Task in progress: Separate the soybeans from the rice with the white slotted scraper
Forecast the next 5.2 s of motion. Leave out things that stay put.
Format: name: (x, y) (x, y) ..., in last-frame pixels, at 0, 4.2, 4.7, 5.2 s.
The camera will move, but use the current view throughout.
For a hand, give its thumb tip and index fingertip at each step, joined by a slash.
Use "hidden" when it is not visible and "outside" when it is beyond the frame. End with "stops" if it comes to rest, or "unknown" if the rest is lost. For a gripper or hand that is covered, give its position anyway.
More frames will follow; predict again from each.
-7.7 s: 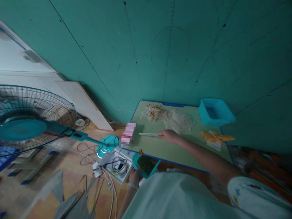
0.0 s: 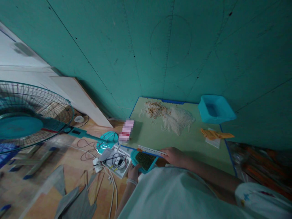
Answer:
white slotted scraper: (152, 151) (151, 117) (151, 121) (150, 124)
right hand: (162, 154)/(159, 156) (159, 119)/(159, 119) (159, 122)/(158, 122) (159, 126)/(158, 126)

